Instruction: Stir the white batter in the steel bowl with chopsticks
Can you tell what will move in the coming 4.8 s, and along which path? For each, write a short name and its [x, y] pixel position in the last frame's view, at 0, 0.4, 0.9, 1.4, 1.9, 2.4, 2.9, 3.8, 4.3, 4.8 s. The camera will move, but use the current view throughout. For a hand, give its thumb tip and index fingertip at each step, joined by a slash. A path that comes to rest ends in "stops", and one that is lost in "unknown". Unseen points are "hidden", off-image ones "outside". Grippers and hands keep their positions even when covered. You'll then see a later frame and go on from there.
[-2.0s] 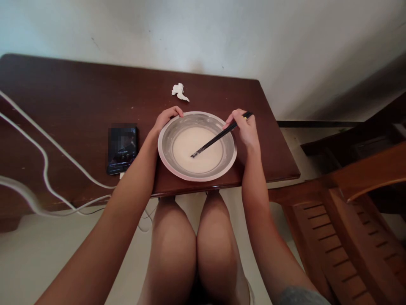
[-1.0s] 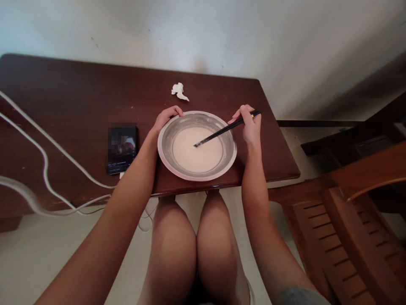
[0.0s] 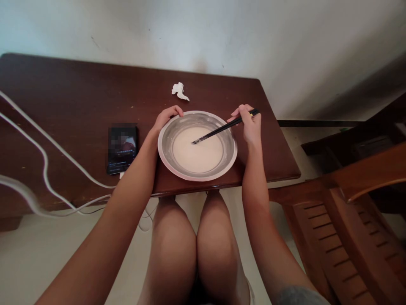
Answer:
black chopsticks: [225, 127] [229, 128] [222, 134] [222, 126] [229, 130] [219, 133] [224, 127] [225, 132] [220, 130] [227, 127]
right hand: [241, 104]/[232, 117] [244, 103]/[236, 117] [237, 107]/[231, 121] [239, 105]/[231, 117] [244, 104]/[235, 118] [233, 109]/[226, 120] [239, 105]/[231, 117] [239, 106]/[231, 120] [236, 108]/[228, 120] [244, 103]/[233, 117]

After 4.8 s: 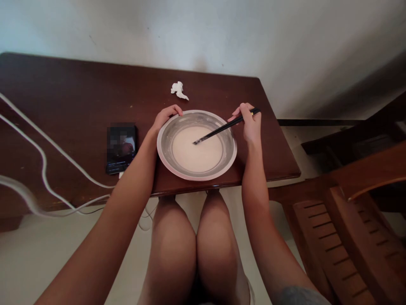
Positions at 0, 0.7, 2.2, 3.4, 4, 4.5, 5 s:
black chopsticks: [226, 126] [226, 126] [225, 131] [223, 128] [221, 130] [226, 129] [219, 133]
right hand: [243, 102]/[232, 116] [242, 102]/[232, 117] [238, 104]/[231, 119] [240, 104]/[230, 118] [236, 106]/[230, 119] [241, 103]/[232, 118] [233, 107]/[228, 121]

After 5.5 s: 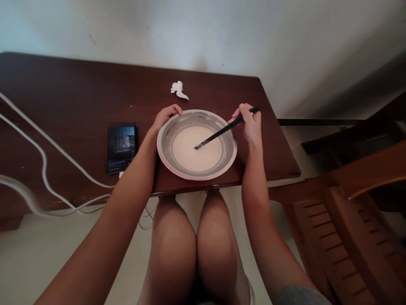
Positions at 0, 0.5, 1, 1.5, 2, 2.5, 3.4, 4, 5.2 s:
black chopsticks: [226, 129] [220, 134] [223, 127] [223, 133] [222, 130] [221, 136] [227, 129] [223, 126] [224, 132]
right hand: [240, 103]/[232, 118] [232, 108]/[227, 122] [239, 104]/[231, 116] [235, 106]/[229, 120] [238, 104]/[230, 119] [234, 107]/[229, 121] [241, 103]/[232, 118] [239, 104]/[232, 117] [235, 106]/[230, 118]

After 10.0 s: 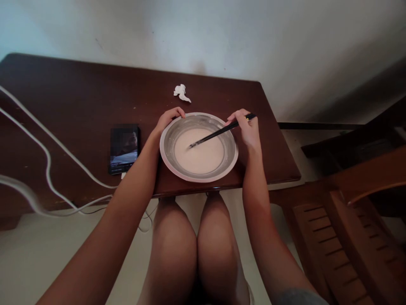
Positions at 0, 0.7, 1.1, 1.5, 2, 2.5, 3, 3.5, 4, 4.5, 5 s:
right hand: [238, 110]/[230, 121] [236, 110]/[229, 122] [239, 108]/[231, 119] [241, 108]/[233, 120] [237, 110]/[230, 123] [240, 109]/[232, 120] [240, 109]/[233, 122] [238, 110]/[231, 121] [242, 107]/[234, 121] [238, 110]/[230, 121] [245, 106]/[237, 120]

